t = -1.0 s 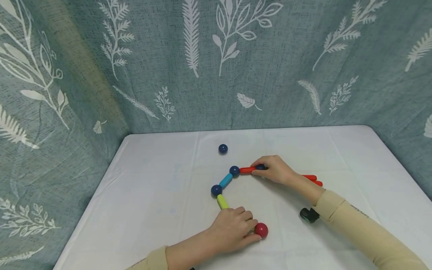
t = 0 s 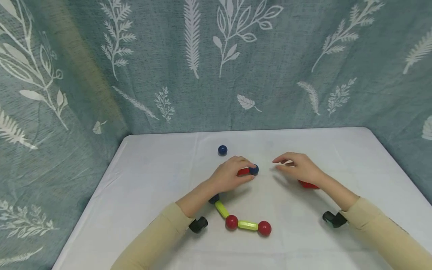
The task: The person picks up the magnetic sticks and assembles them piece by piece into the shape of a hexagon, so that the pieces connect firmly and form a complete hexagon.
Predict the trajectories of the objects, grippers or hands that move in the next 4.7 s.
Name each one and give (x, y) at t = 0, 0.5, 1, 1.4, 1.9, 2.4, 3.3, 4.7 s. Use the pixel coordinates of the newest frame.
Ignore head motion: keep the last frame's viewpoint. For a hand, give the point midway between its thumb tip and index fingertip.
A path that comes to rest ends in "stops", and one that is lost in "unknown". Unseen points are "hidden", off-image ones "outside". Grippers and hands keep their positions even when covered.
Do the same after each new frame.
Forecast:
chain of magnetic sticks and balls: (221, 208) (221, 209) (221, 212) (221, 217) (221, 225) (219, 229) stops
red magnetic stick: (306, 178) (304, 176) (268, 170) (262, 171) (253, 171) (247, 171) (247, 173) (252, 173)
dark blue magnetic ball: (222, 150) (222, 150) (222, 150) (222, 150) (222, 150) (222, 150) (244, 157) (261, 173)
left hand: (246, 173) (245, 168) (244, 169) (240, 170) (233, 171) (235, 171) (234, 172) (249, 172)
right hand: (265, 163) (292, 176) (259, 170) (253, 169) (245, 169) (235, 160) (234, 156) (261, 171)

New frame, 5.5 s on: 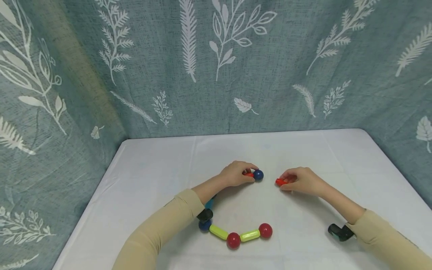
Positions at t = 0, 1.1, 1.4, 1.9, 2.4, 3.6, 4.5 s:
chain of magnetic sticks and balls: (218, 232) (207, 217) (216, 202) (215, 201) (214, 200) (232, 192) (231, 188)
red magnetic stick: (250, 175) (249, 174) (262, 169) (259, 176) (257, 180) (268, 167) (267, 166)
red magnetic stick: (283, 182) (271, 186) (276, 185) (267, 195) (262, 203) (273, 188) (272, 186)
dark blue magnetic ball: (259, 175) (262, 174) (274, 173) (270, 184) (269, 191) hidden (276, 174)
left hand: (247, 173) (252, 230) (248, 221) (249, 214) (246, 208) (220, 172) (220, 171)
right hand: (271, 183) (250, 173) (261, 172) (259, 193) (254, 193) (262, 172) (262, 172)

